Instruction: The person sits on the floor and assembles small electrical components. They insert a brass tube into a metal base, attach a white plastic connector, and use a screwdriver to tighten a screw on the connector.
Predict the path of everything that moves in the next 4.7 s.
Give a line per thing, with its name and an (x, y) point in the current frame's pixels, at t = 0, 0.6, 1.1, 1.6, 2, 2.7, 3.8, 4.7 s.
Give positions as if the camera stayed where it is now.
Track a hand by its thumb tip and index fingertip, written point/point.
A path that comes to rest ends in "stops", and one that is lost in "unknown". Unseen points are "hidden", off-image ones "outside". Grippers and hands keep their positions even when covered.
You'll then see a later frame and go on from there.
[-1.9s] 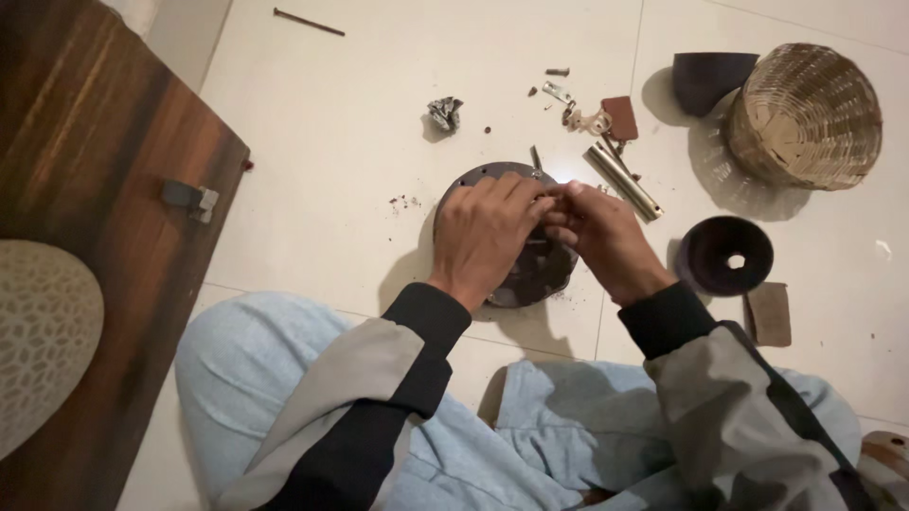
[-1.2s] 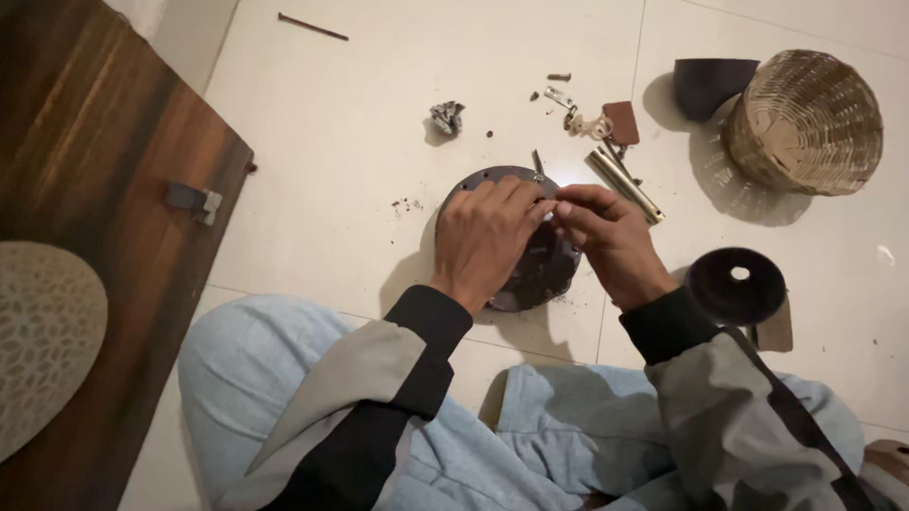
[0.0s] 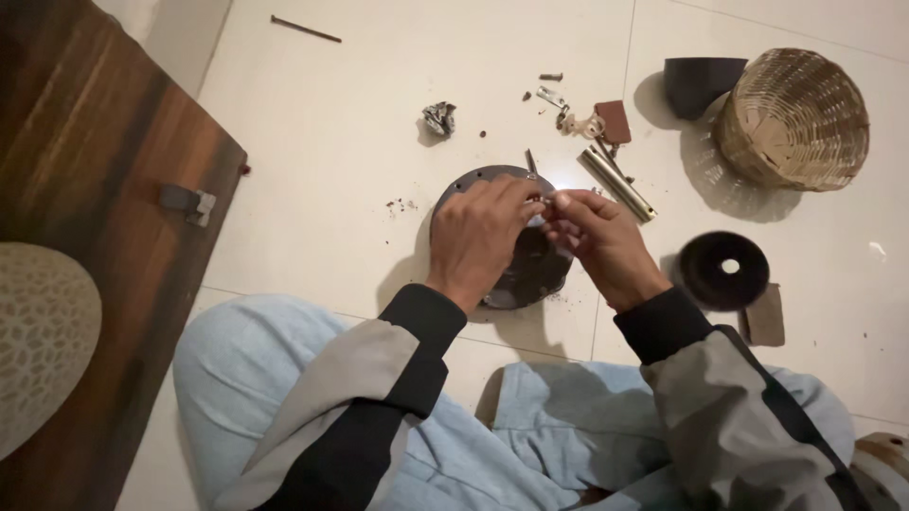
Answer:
small metal clip: (543, 199) (545, 195) (546, 197) (544, 199) (547, 201) (542, 204) (547, 204) (594, 200)
left hand: (539, 206)/(531, 195) (534, 197)/(529, 190) (536, 200)/(530, 193) (534, 198)/(530, 189) (539, 202)/(532, 196) (535, 197)/(515, 212) (544, 200)/(536, 207) (534, 245)/(525, 214)
right hand: (564, 199)/(549, 198) (564, 198)/(552, 196) (560, 201)/(553, 190) (564, 197)/(553, 202) (561, 203)/(551, 196) (549, 215)/(551, 198) (550, 207)/(551, 196) (604, 219)/(616, 200)

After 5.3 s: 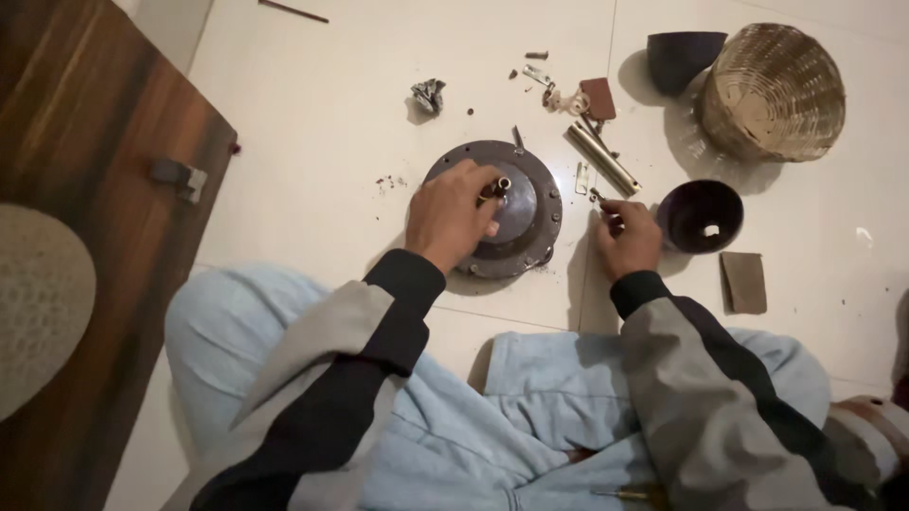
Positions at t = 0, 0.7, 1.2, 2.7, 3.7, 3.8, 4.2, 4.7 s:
white plastic connector: (567, 102) (567, 102) (567, 102) (568, 104) (573, 178) (558, 185) (532, 182) (530, 191)
left hand: (499, 200)/(501, 181) (489, 198)/(505, 172) (483, 195)/(483, 185) (492, 195)/(487, 196) (496, 211)/(503, 192) (494, 212)/(503, 190) (503, 212)/(501, 193) (515, 215)/(502, 201)
right hand: (598, 208)/(598, 195) (571, 230)/(572, 211) (571, 231)/(570, 218) (574, 118)/(577, 78) (596, 173)/(577, 182) (584, 182)/(570, 184) (559, 199)/(548, 184) (550, 209)/(539, 193)

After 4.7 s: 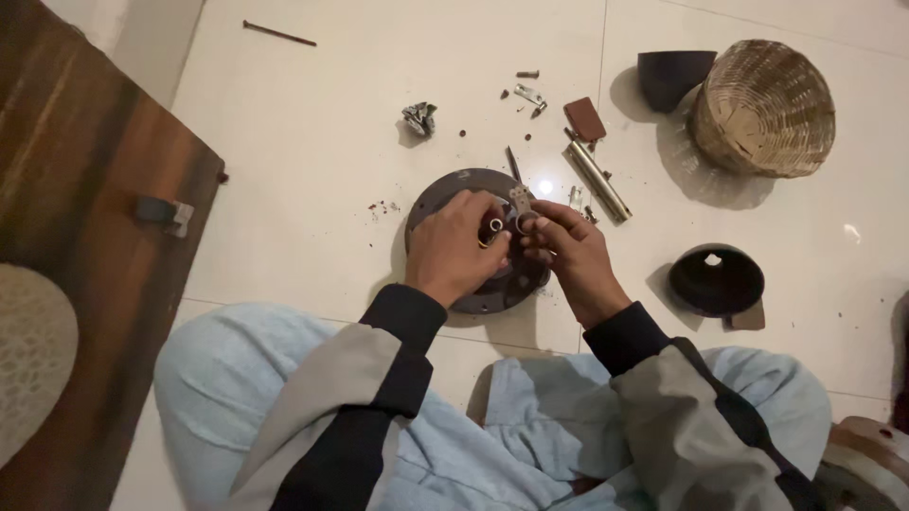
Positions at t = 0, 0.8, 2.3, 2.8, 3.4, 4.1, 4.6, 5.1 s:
round dark metal motor base: (477, 241) (477, 247) (478, 253) (478, 253) (472, 243) (461, 242) (408, 194) (434, 210)
white plastic connector: (524, 210) (550, 202) stops
left hand: (509, 232)/(496, 218) (507, 239)/(504, 236) (517, 250)/(509, 243) (514, 250)/(504, 245) (501, 236)/(493, 228) (471, 237)/(475, 216) (434, 169)/(424, 149) (464, 195)/(458, 172)
right hand: (544, 223)/(533, 207) (573, 165)/(579, 164) (576, 127)/(574, 123) (593, 117)/(596, 116) (608, 204)/(608, 194) (588, 219)/(584, 209) (589, 222)/(585, 211) (621, 217)/(625, 207)

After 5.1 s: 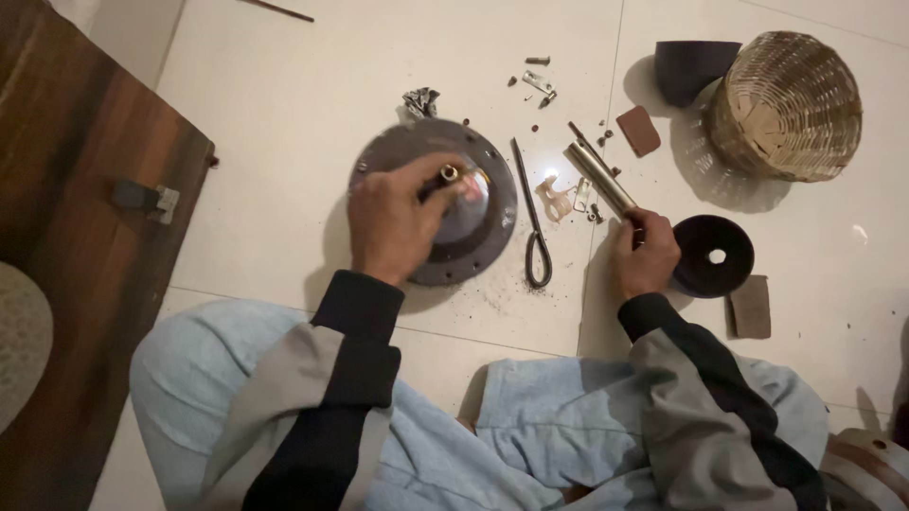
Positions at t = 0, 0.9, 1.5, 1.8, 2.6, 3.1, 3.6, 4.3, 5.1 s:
round dark metal motor base: (433, 202) (475, 241) stops
white plastic connector: (555, 199) (555, 199) (555, 199) (555, 199) (555, 199) (555, 199) (555, 199) (566, 178) (502, 166)
brass tube: (604, 183) (600, 171) (630, 209) (629, 203) (626, 188) stops
left hand: (465, 187)/(460, 162) (498, 236)/(497, 222) (505, 248)/(499, 228) (510, 253)/(503, 232) (506, 244)/(508, 223) (518, 252)/(511, 231) (524, 251)/(515, 230) (532, 194)/(520, 154) (532, 207)/(526, 162)
right hand: (627, 213)/(632, 203) (590, 170)/(602, 156) (614, 135)/(618, 124) (596, 123)/(599, 121) (578, 152)/(579, 142) (555, 128)/(553, 121) (592, 144)/(585, 139) (560, 188)/(557, 187) (534, 109)/(533, 104)

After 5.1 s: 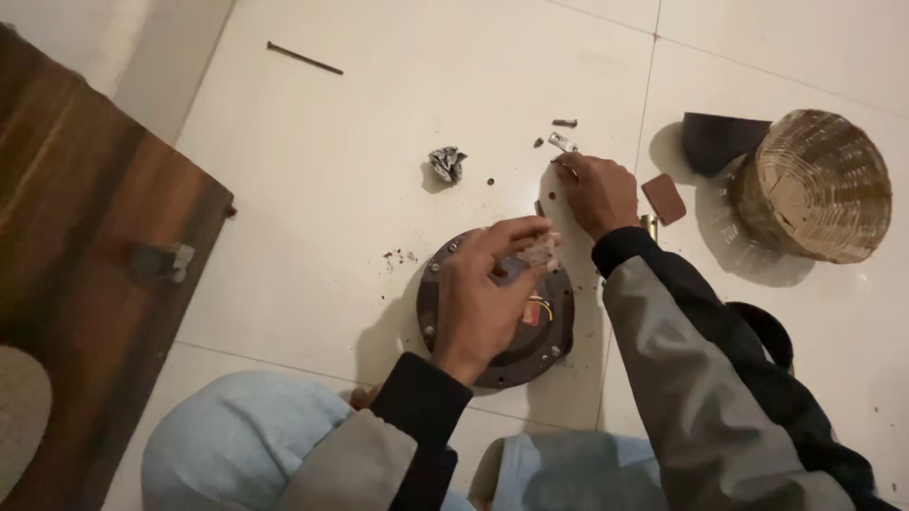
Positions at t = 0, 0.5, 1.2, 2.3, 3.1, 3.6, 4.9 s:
white plastic connector: (537, 253) (553, 261) (539, 248) (560, 318) (532, 333) (537, 323) (556, 323)
small brass terminal pin: hidden hidden hidden (571, 271) (542, 296) (552, 295) (566, 290)
left hand: (551, 266)/(547, 220) (559, 285)/(561, 233) (549, 269)/(546, 218) (558, 295)/(560, 246) (534, 310)/(529, 261) (540, 305)/(544, 257) (536, 294)/(563, 253)
right hand: (552, 157)/(551, 152) (550, 160)/(554, 149) (536, 164)/(540, 163) (585, 270)/(568, 277) (557, 308)/(545, 293) (564, 310)/(559, 294) (584, 304)/(575, 291)

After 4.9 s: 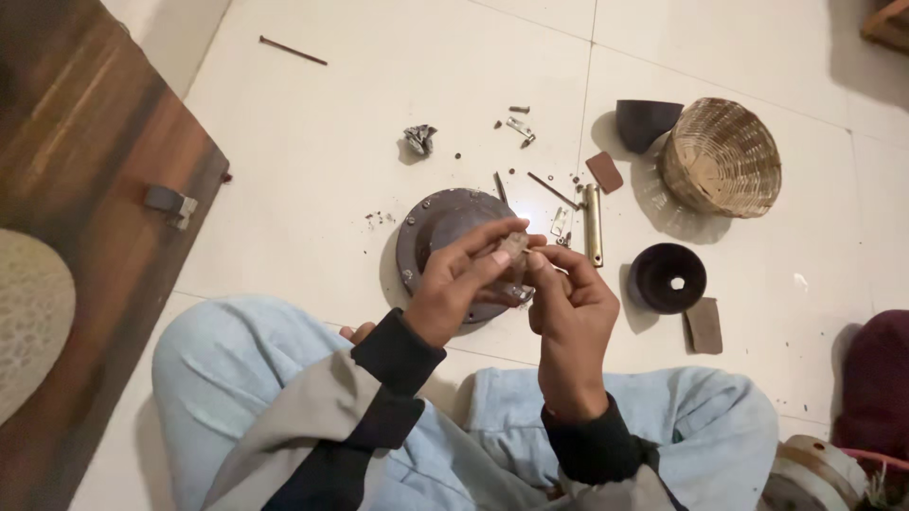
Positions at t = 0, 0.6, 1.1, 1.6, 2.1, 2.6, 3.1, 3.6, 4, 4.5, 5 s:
white plastic connector: (514, 248) (524, 255) (524, 248) (530, 254) (530, 253) (532, 254) (532, 259) (523, 269) (520, 258) (524, 263) (536, 266)
small brass terminal pin: (527, 251) (541, 254) (538, 267) (538, 270) (537, 267) (538, 269) hidden hidden hidden hidden hidden
left hand: (501, 254)/(524, 222) (512, 266)/(532, 226) (512, 267)/(530, 222) (519, 272)/(538, 229) (524, 278)/(538, 232) (527, 273)/(541, 233) (530, 277)/(543, 234) (509, 277)/(532, 226) (513, 275)/(521, 222) (517, 276)/(530, 227) (517, 273)/(537, 227)
right hand: (543, 261)/(536, 253) (550, 264)/(556, 252) (547, 279)/(552, 269) (545, 278)/(548, 269) (543, 279)/(546, 262) (549, 278)/(548, 262) (553, 277)/(540, 266) (536, 279)/(532, 294) (532, 276)/(533, 295) (537, 276)/(530, 292) (545, 280)/(534, 284)

